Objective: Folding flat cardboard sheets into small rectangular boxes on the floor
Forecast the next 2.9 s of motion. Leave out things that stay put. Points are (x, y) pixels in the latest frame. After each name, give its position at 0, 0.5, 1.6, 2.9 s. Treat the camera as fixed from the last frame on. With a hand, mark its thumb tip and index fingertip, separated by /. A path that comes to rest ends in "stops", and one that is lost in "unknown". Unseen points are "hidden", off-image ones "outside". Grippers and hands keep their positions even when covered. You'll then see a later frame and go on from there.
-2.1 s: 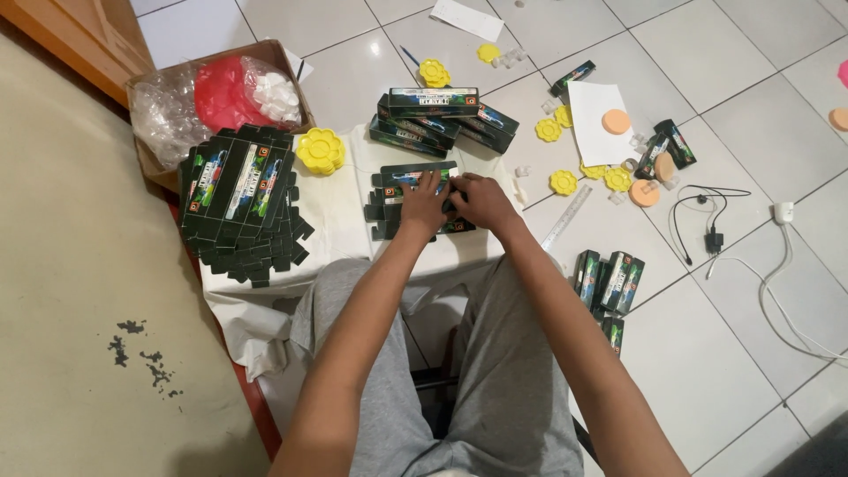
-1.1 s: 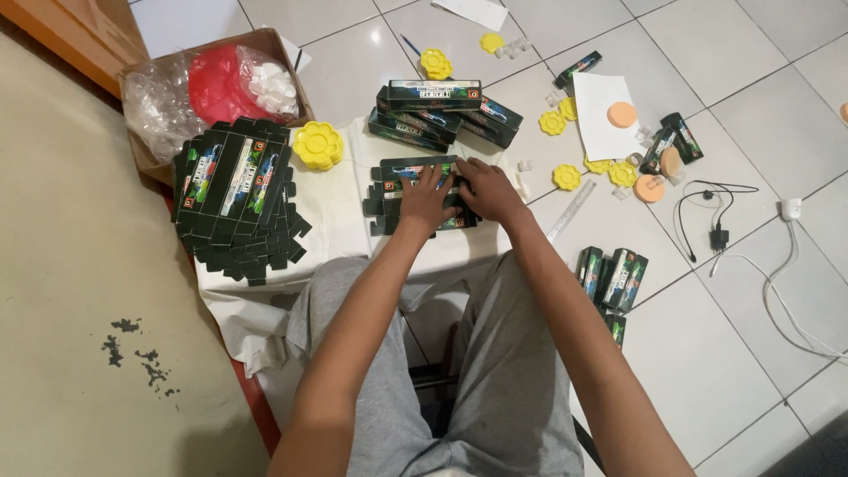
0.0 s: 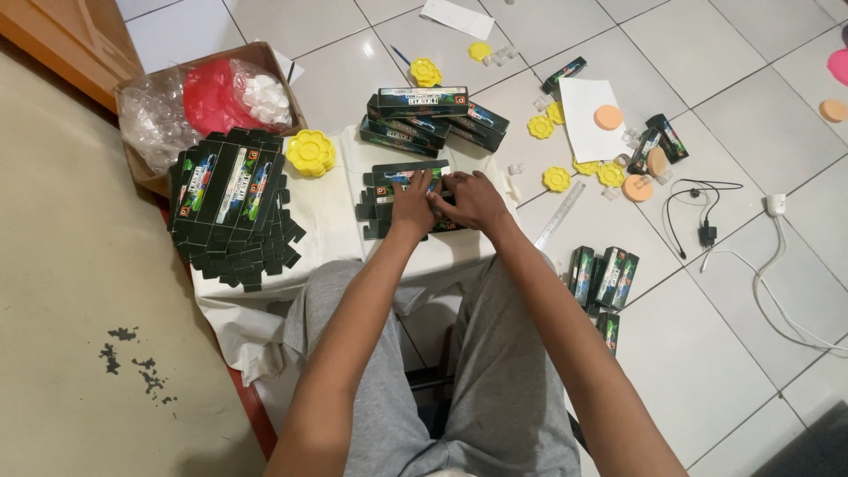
right hand: (432, 196)/(445, 181) (438, 190)/(443, 178) (447, 196)/(448, 179) (449, 185)/(450, 167)

